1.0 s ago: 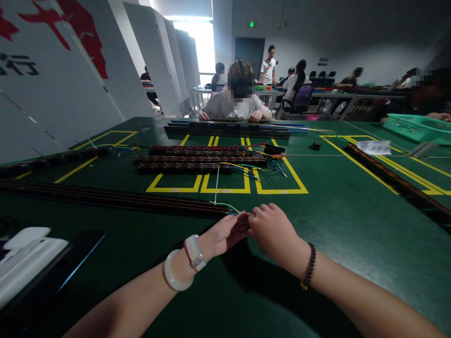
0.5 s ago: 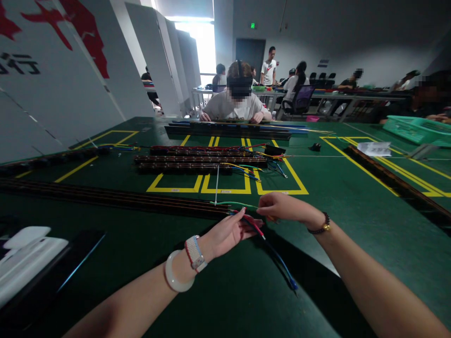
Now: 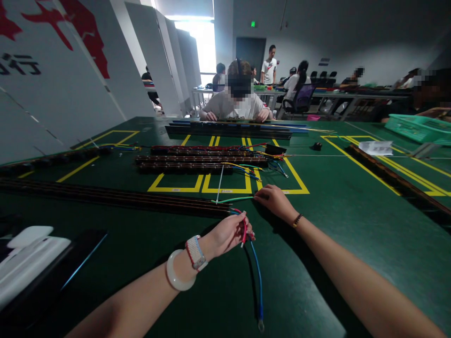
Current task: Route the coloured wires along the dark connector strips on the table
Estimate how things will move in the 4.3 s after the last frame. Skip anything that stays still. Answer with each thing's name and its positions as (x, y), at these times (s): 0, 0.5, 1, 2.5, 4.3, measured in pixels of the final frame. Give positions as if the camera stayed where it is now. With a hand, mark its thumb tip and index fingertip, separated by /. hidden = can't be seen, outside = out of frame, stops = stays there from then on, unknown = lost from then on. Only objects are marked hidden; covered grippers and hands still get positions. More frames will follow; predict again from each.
long dark connector strip with coloured wires: (118, 199) (119, 198) (115, 197) (125, 191) (171, 171)
left hand: (246, 213)/(248, 224) (247, 216)/(253, 219) (248, 217)/(252, 223) (231, 221)/(230, 230) (212, 175)/(195, 168)
right hand: (255, 197)/(257, 198) (253, 237)/(246, 239) (246, 199)/(245, 199) (257, 202)/(252, 201) (272, 177)/(273, 173)

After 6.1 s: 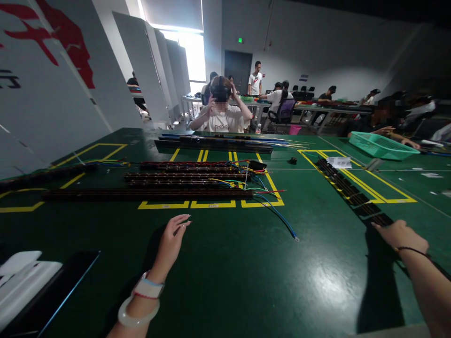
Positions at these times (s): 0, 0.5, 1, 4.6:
long dark connector strip with coloured wires: (373, 216) hidden hidden (145, 228)
left hand: (184, 224)/(185, 215) (185, 224)/(187, 219) (189, 224)/(193, 226) (219, 334)/outside

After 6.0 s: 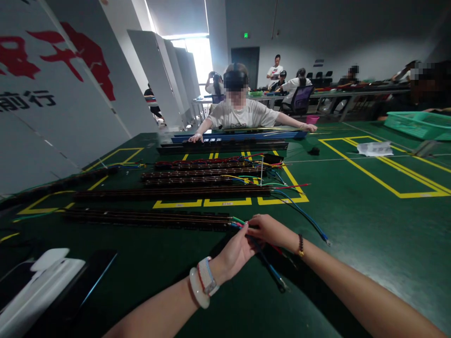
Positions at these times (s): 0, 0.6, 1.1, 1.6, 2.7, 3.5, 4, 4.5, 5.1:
left hand: (248, 224)/(262, 228) (251, 225)/(258, 221) (248, 225)/(256, 228) (250, 226)/(254, 227) (251, 227)/(254, 229) (251, 226)/(255, 229) (250, 224)/(257, 229) (247, 223)/(255, 230) (246, 227)/(251, 236)
right hand: (245, 230)/(250, 235) (248, 230)/(254, 244) (248, 229)/(254, 236) (258, 232)/(254, 232) (259, 246)/(261, 237) (265, 242)/(261, 238) (265, 241)/(261, 239) (265, 232)/(266, 231) (263, 207)/(269, 208)

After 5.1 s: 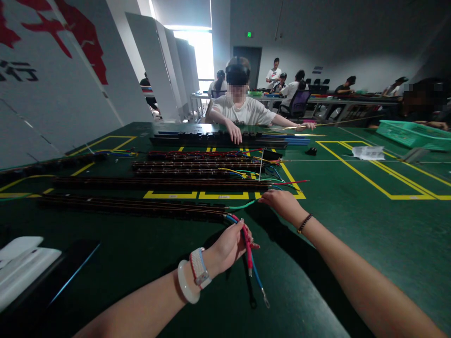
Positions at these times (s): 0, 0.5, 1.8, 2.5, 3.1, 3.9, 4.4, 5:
left hand: (244, 221)/(248, 230) (246, 220)/(251, 228) (249, 222)/(250, 231) (245, 227)/(247, 235) (245, 236)/(227, 252) (241, 208)/(250, 239) (252, 220)/(250, 240) (247, 221)/(248, 232)
right hand: (261, 201)/(267, 203) (261, 207)/(262, 204) (211, 207)/(222, 204) (253, 211)/(252, 208) (253, 210)/(252, 208) (252, 201)/(256, 212) (245, 239)/(245, 235) (251, 234)/(253, 243)

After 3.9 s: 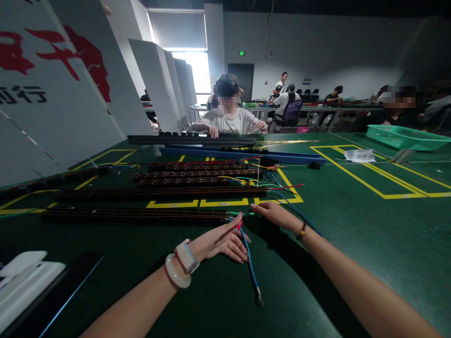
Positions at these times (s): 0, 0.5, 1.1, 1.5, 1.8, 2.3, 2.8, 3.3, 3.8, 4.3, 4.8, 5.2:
left hand: (241, 213)/(251, 243) (252, 224)/(251, 244) (247, 225)/(249, 236) (248, 223)/(249, 231) (245, 220)/(251, 225) (247, 221)/(253, 224) (247, 224)/(251, 228) (245, 219)/(250, 226) (245, 223)/(249, 228) (243, 223)/(244, 235) (244, 223)/(249, 230) (242, 223)/(245, 229)
right hand: (251, 206)/(256, 216) (246, 242)/(246, 239) (251, 238)/(254, 246) (250, 228)/(249, 233) (246, 229)/(252, 237) (255, 232)/(252, 230) (250, 240)/(252, 235) (252, 241)/(266, 243) (257, 230)/(267, 236) (255, 203)/(260, 204) (258, 226)/(250, 216) (254, 243)/(244, 238)

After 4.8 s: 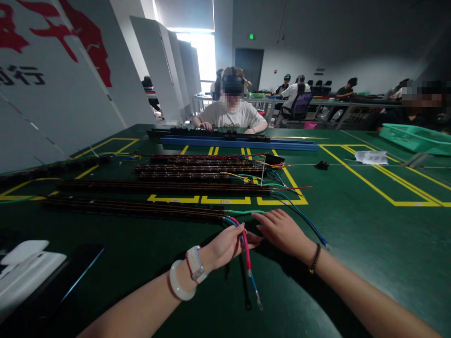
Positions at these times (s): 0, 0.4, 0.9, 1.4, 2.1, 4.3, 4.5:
right hand: (260, 229)/(252, 218) (256, 247)/(246, 240) (233, 218)/(234, 218) (202, 216)/(208, 215) (254, 214)/(254, 211) unknown

